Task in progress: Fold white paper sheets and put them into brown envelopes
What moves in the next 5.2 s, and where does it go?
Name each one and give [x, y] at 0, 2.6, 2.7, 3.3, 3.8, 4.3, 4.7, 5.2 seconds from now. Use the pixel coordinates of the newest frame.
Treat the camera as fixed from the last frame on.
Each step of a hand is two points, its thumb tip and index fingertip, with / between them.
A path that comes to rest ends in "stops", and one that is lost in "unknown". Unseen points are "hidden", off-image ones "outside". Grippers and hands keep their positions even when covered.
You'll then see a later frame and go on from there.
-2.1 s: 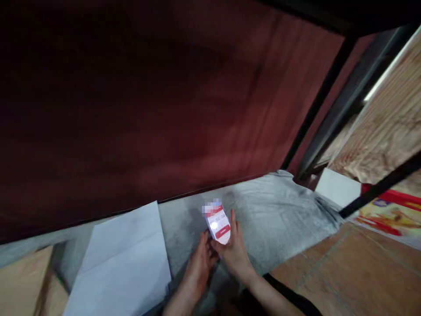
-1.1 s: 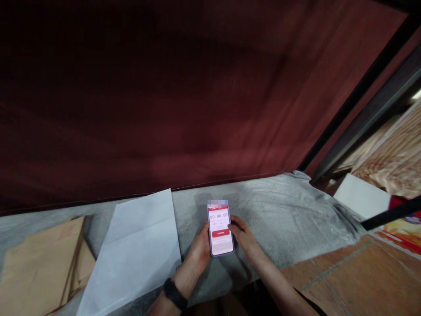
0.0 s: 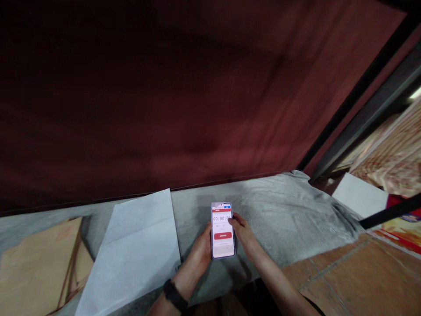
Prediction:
smartphone in purple case: [222, 231] [292, 214] stops
white paper sheet: [134, 248] [134, 248] [134, 248] [188, 235] [211, 229] [209, 227] [209, 223] [210, 223]
right hand: [228, 218]/[226, 217] [303, 201]/[295, 203] unknown

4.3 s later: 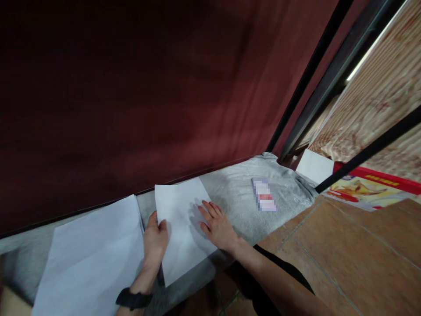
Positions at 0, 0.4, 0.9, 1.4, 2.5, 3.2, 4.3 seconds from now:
white paper sheet: [185, 225] [184, 222] [186, 220] [186, 218] [187, 221] [188, 222] [204, 195]
left hand: [164, 220]/[160, 211] [176, 224]/[168, 209] [192, 233]/[185, 217] [193, 239]/[191, 221] [198, 255]/[192, 229] [185, 274]/[195, 244] [160, 232]/[157, 238]
right hand: [201, 223]/[199, 208] [196, 231]/[196, 214] [204, 228]/[204, 211] [200, 231]/[197, 215] [208, 225]/[205, 210] [213, 254]/[203, 228] [238, 190]/[240, 194]

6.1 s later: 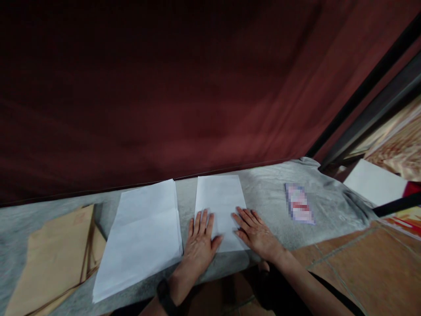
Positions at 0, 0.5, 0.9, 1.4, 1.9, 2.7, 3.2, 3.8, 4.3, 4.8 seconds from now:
white paper sheet: [221, 211] [220, 210] [221, 208] [224, 211] [224, 206] [221, 203] stops
left hand: [220, 237]/[214, 217] [205, 255]/[220, 234] [208, 241]/[213, 245] [202, 240]/[209, 236] [204, 212]/[202, 219] [201, 209]/[199, 217] [201, 206]/[200, 211] [200, 206]/[199, 210] [199, 207]/[199, 198] [222, 217]/[223, 202]
right hand: [238, 233]/[233, 216] [245, 259]/[234, 227] [250, 246]/[236, 231] [252, 229]/[256, 242] [247, 206]/[247, 212] [244, 199]/[246, 204] [243, 196]/[248, 201] [238, 197]/[240, 192] [224, 210]/[223, 197] [227, 209]/[225, 197]

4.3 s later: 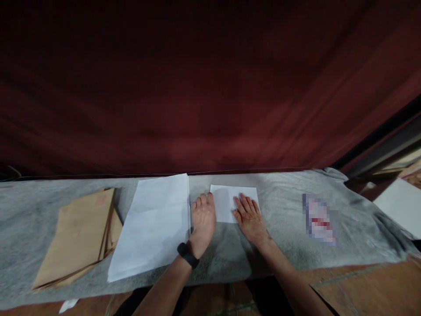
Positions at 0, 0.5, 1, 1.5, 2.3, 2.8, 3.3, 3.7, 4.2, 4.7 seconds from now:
white paper sheet: [233, 204] [234, 203] [234, 204] [234, 202] [233, 204] [234, 204] [243, 204] [242, 216] [240, 218] [242, 222]
left hand: [211, 206]/[212, 197] [233, 220]/[235, 205] [234, 221]/[235, 205] [226, 213]/[230, 199] [223, 202]/[219, 189] [215, 207]/[212, 195] [231, 229]/[241, 209] [227, 242]/[243, 231] [234, 253]/[245, 240] [236, 252]/[244, 233]
right hand: [236, 212]/[235, 199] [238, 212]/[237, 199] [254, 206]/[256, 194] [232, 204]/[230, 194] [246, 201]/[249, 190] [257, 205]/[256, 202] [253, 221]/[251, 217] [256, 242]/[254, 262] [236, 224]/[231, 212] [250, 213]/[249, 199]

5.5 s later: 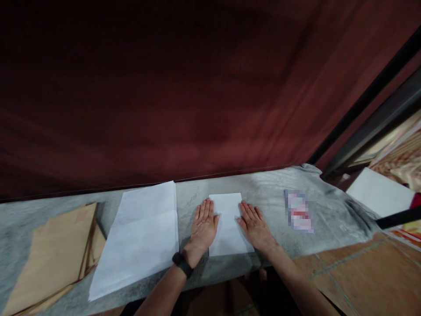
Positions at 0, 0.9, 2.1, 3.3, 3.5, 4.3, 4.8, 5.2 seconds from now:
white paper sheet: [228, 223] [228, 222] [227, 222] [226, 217] [226, 216] [228, 215] [229, 202] [224, 207]
left hand: [216, 217]/[212, 201] [217, 254]/[226, 238] [216, 248]/[222, 244] [209, 216]/[208, 221] [209, 215]/[208, 220] [210, 214]/[211, 220] [218, 216]/[218, 211] [216, 217]/[214, 213]
right hand: [239, 220]/[239, 205] [242, 239]/[239, 219] [253, 244]/[240, 236] [242, 212]/[243, 215] [242, 212]/[243, 215] [242, 211]/[244, 216] [248, 200]/[247, 200] [243, 202]/[241, 199]

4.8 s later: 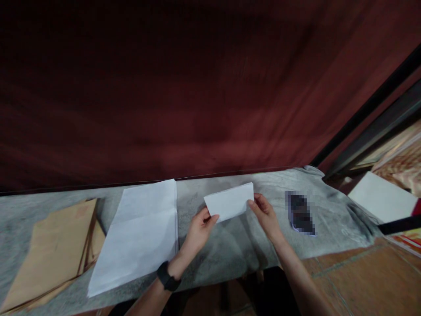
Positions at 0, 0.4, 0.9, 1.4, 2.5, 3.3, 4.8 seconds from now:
white paper sheet: [230, 202] [225, 207] [230, 225] [229, 227] [226, 226] [228, 222] [226, 223]
left hand: [219, 216]/[219, 211] [217, 218]/[215, 213] [205, 219]/[203, 214] [203, 232]/[210, 221] unknown
right hand: [250, 201]/[248, 201] [245, 203]/[242, 200] [242, 211]/[237, 208] [232, 215]/[230, 206] [228, 227]/[230, 212] [230, 225]/[227, 211] [236, 222]/[239, 207]

